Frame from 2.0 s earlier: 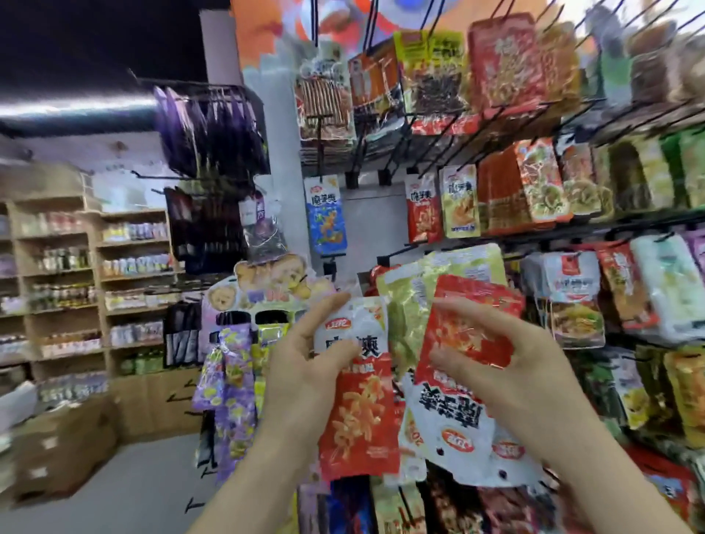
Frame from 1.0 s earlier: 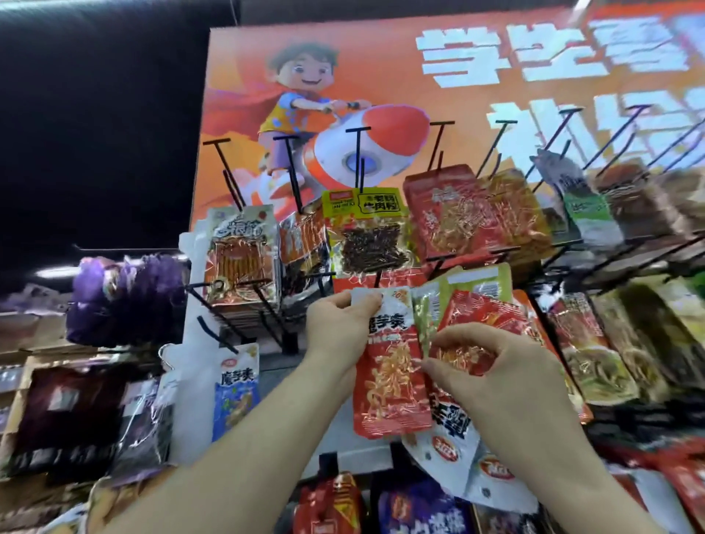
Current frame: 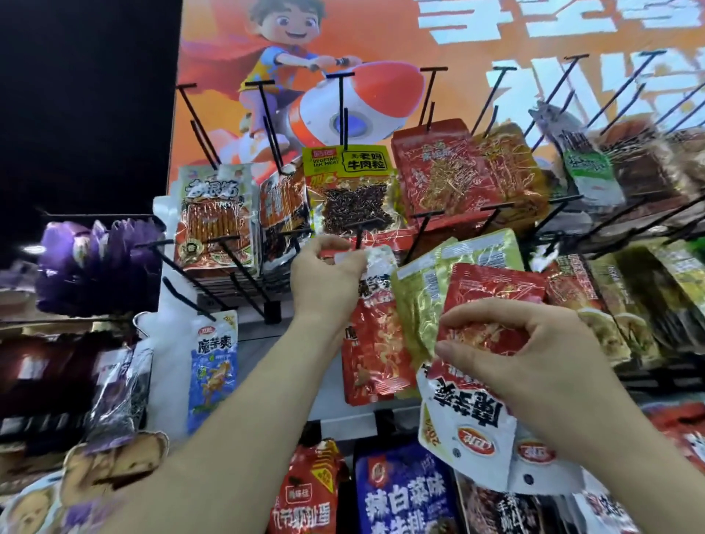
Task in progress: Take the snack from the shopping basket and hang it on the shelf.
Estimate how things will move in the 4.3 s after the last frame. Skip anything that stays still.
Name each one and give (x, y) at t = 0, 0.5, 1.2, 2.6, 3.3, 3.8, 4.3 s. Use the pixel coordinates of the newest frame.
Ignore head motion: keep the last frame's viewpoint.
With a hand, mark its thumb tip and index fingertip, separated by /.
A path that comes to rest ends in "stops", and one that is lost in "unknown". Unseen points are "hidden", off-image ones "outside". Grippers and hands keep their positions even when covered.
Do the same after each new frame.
red and white snack packet: (374, 328) (372, 342) (395, 392) (395, 392) (395, 392) hidden hidden
red and white snack packet: (480, 372) (481, 381) (442, 352) (368, 323) (360, 325) (365, 344) (393, 346)
yellow and white snack packet: (416, 303) (427, 320) (422, 290) (439, 323) (433, 326) (431, 335) (402, 351)
yellow and white snack packet: (479, 259) (487, 276) (496, 284) (502, 317) (504, 321) (497, 325) (470, 339)
left hand: (364, 250)/(355, 245) (356, 293)/(351, 264) (448, 403)/(394, 345) (365, 253)/(364, 245) (359, 252)/(368, 243) (351, 302)/(357, 274) (419, 316)/(405, 284)
right hand: (431, 351)/(434, 328) (448, 350)/(446, 330) (450, 313)/(444, 301) (437, 357)/(434, 314) (448, 361)/(441, 320) (451, 371)/(439, 339) (439, 383)/(438, 347)

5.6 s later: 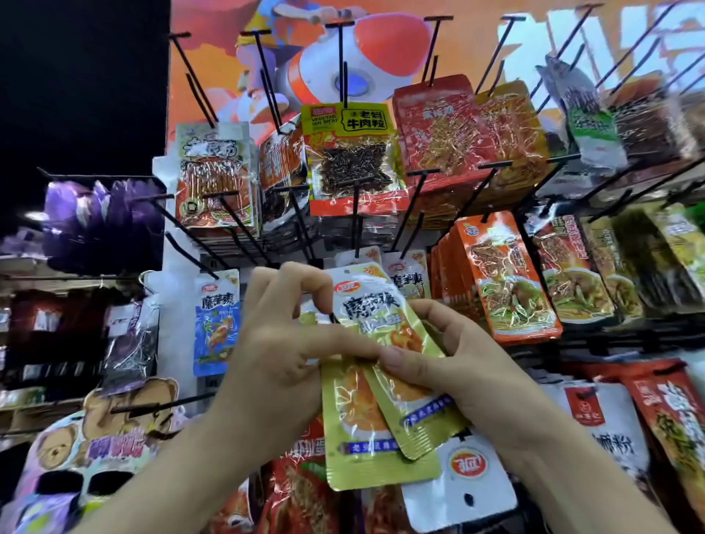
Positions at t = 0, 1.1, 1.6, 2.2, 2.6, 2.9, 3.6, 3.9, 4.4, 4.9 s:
yellow and white snack packet: (394, 358) (398, 378) (440, 314) (440, 270) (440, 280) (442, 278) (423, 283) (422, 294) (415, 302) hidden
yellow and white snack packet: (363, 418) (402, 480) (475, 412) (570, 320) (549, 320) (536, 314) (508, 290) (520, 289) (510, 302) (464, 285)
yellow and white snack packet: hidden hidden hidden (532, 217) (502, 229) (492, 228) (477, 212) (486, 210) (489, 223) (525, 263)
left hand: (386, 354)/(390, 342) (361, 311)/(370, 302) (395, 253)/(410, 243) (429, 205)/(431, 198) (429, 208)/(430, 207) (427, 209)/(425, 203) (419, 201)/(425, 209) (412, 235)/(408, 219) (391, 256)/(397, 260) (470, 280)/(442, 258)
right hand: (372, 376)/(376, 314) (382, 521)/(394, 341) (514, 333)/(475, 328) (552, 294)/(561, 261) (526, 290)/(531, 259) (517, 288)/(519, 259) (490, 259)/(497, 236) (497, 259)/(506, 233) (495, 272)/(510, 245) (483, 276)/(517, 200)

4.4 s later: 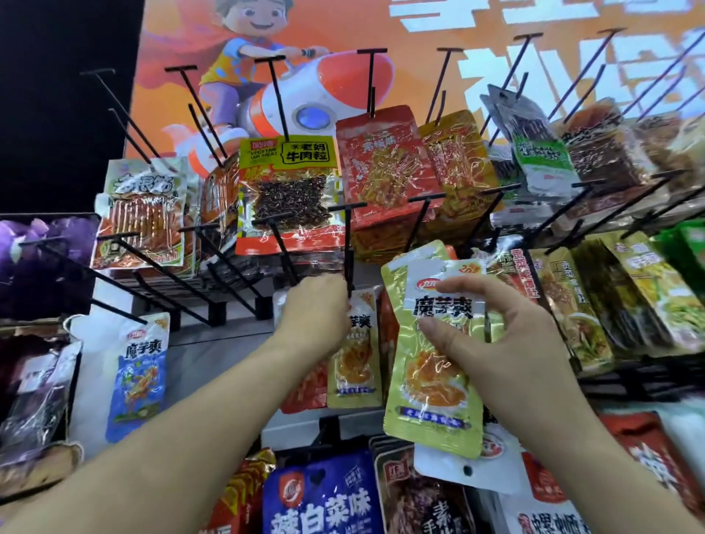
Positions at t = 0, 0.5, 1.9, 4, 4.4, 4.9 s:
yellow and white snack packet: (355, 350) hidden (354, 400) hidden hidden hidden
yellow and white snack packet: (438, 358) (376, 340) (372, 317) hidden (345, 382) (345, 382)
yellow and white snack packet: hidden hidden (477, 395) hidden (395, 421) (378, 325)
yellow and white snack packet: (408, 264) (432, 317) (421, 302) hidden (333, 501) (243, 427)
left hand: (329, 297)/(337, 301) (380, 335)/(354, 306) (360, 239)/(357, 233) unknown
right hand: (417, 322)/(433, 290) (382, 335)/(424, 240) (448, 361)/(434, 320) unknown

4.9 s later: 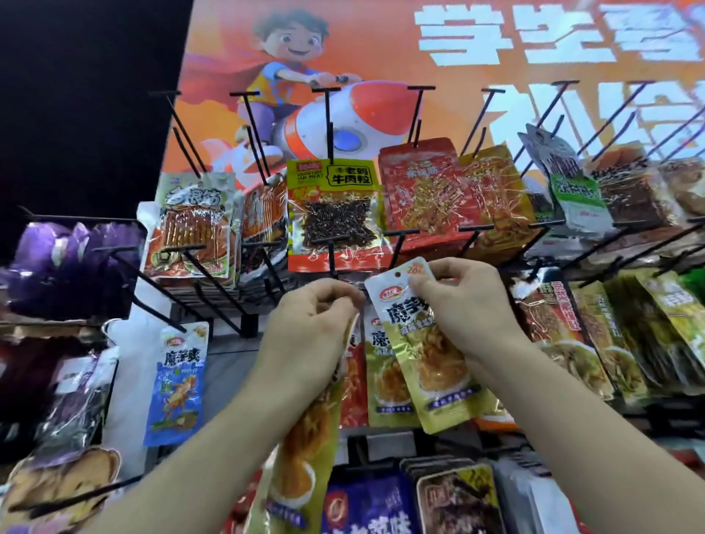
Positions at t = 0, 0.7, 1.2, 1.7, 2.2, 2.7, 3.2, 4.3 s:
yellow and white snack packet: (427, 347) (423, 358) (403, 368) (374, 395) (374, 395) (374, 395) (374, 395) hidden
yellow and white snack packet: (305, 440) (334, 397) (331, 411) (365, 441) (420, 418) (416, 349) (416, 356) (378, 368)
left hand: (345, 298)/(371, 305) (385, 289)/(394, 281) (377, 327)/(383, 301) (356, 301)/(364, 324) (403, 349)/(404, 325) (385, 288)/(386, 257) (378, 329)/(374, 288) (346, 394)/(367, 382)
right hand: (409, 269)/(406, 281) (410, 292)/(400, 281) (415, 304)/(390, 287) (369, 426)/(347, 402) (415, 343)/(413, 316) (408, 289)/(408, 260) (400, 293)/(400, 272) (369, 350)/(368, 331)

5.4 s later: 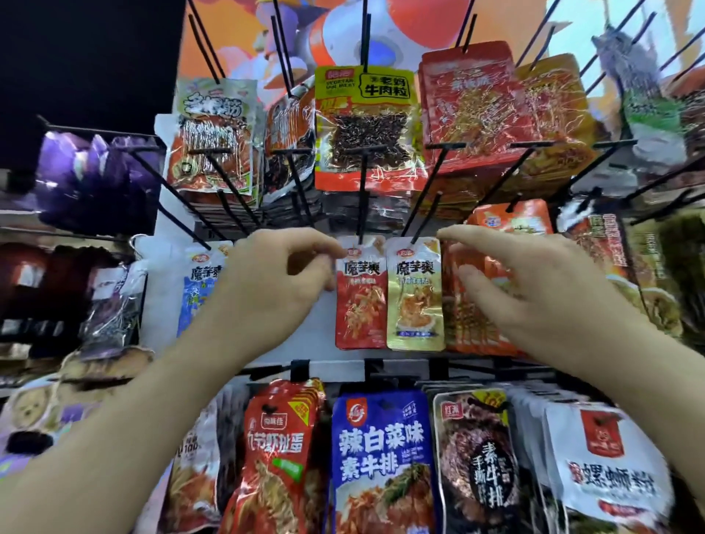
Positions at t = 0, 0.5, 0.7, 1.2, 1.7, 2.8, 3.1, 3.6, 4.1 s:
right hand: (457, 263)/(436, 233) outside unknown

